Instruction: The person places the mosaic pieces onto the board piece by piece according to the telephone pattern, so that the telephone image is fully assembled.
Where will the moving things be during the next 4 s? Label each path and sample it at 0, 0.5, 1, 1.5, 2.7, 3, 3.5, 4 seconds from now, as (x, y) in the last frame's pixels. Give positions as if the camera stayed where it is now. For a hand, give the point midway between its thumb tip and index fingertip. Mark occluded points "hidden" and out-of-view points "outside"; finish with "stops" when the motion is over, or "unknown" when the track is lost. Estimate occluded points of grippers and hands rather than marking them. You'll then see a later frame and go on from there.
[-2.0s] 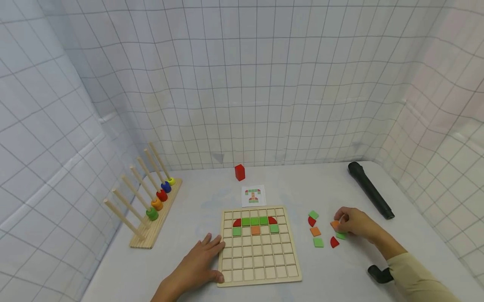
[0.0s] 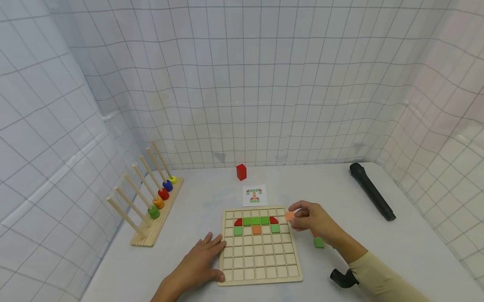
orange square tile: (290, 216) (265, 229) (259, 235) (256, 238) stops
right hand: (282, 216) (257, 231) (252, 237) (249, 239) (264, 234) (295, 225) (308, 229) (308, 231)

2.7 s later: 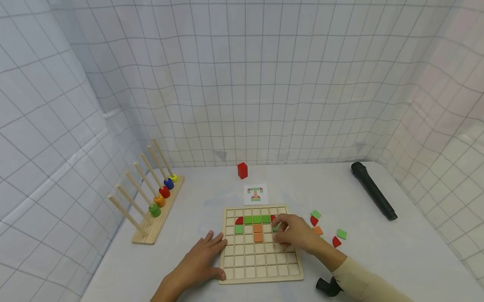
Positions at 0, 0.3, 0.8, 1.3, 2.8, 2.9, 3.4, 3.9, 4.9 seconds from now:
orange square tile: (318, 231) (318, 231) (318, 231) (317, 231) (317, 217) (317, 217) (305, 223) (279, 232) (261, 247)
right hand: (265, 233) (296, 224) (309, 228) (309, 230) (307, 218) (307, 217) (296, 223) (272, 232) (254, 249)

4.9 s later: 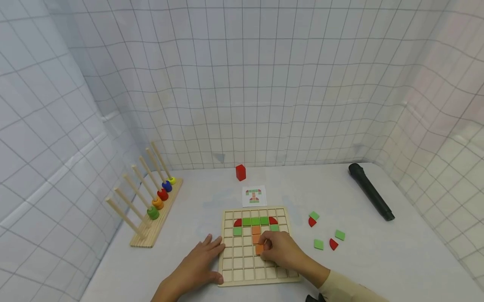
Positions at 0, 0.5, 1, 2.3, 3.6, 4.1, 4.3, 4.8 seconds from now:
red quarter-circle tile: (312, 221) (312, 221) (312, 221) (312, 221) (310, 222) (312, 222) (314, 220) (317, 212)
right hand: (253, 251) (252, 251) (252, 251) (302, 217) (301, 221) (305, 222) (304, 219) (305, 212)

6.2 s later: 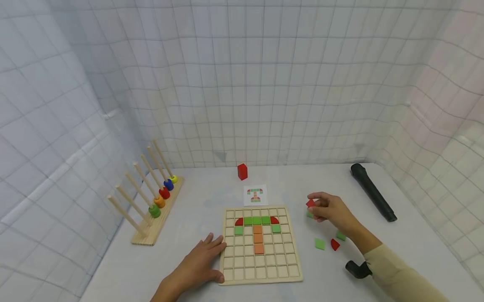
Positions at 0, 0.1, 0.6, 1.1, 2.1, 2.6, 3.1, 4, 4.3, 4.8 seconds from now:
red quarter-circle tile: (310, 204) (308, 205) (294, 217) (274, 235) (269, 244) (267, 247) stops
right hand: (300, 204) (298, 205) (284, 218) (265, 236) (261, 246) (261, 245) (262, 247) (290, 226) (316, 221) (326, 238)

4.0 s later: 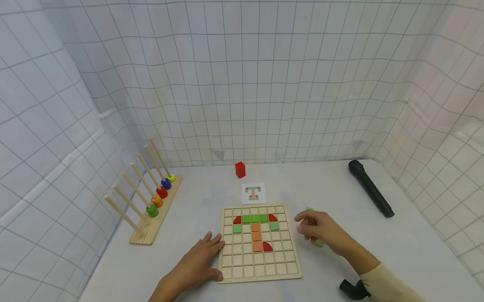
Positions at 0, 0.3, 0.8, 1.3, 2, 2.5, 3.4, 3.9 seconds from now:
red quarter-circle tile: (333, 241) (333, 241) (333, 241) (333, 240) (330, 232) (328, 226) (278, 214) (247, 235)
right hand: (289, 224) (314, 219) (324, 235) (323, 242) (323, 232) (319, 225) (269, 216) (239, 236)

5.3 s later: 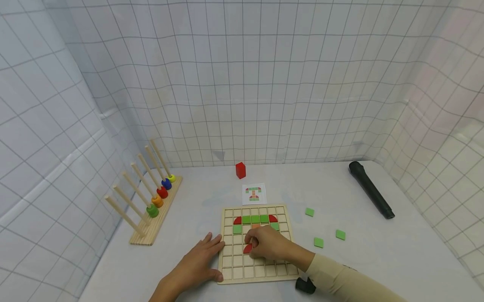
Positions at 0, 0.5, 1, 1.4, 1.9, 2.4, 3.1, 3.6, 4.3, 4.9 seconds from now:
green square tile: (340, 235) (340, 235) (340, 235) (340, 235) (341, 234) (341, 236) (342, 230) (334, 225) (296, 237) (272, 255)
right hand: (240, 249) (273, 217) (321, 212) (334, 221) (332, 235) (334, 237) (331, 230) (324, 226) (286, 238) (264, 256)

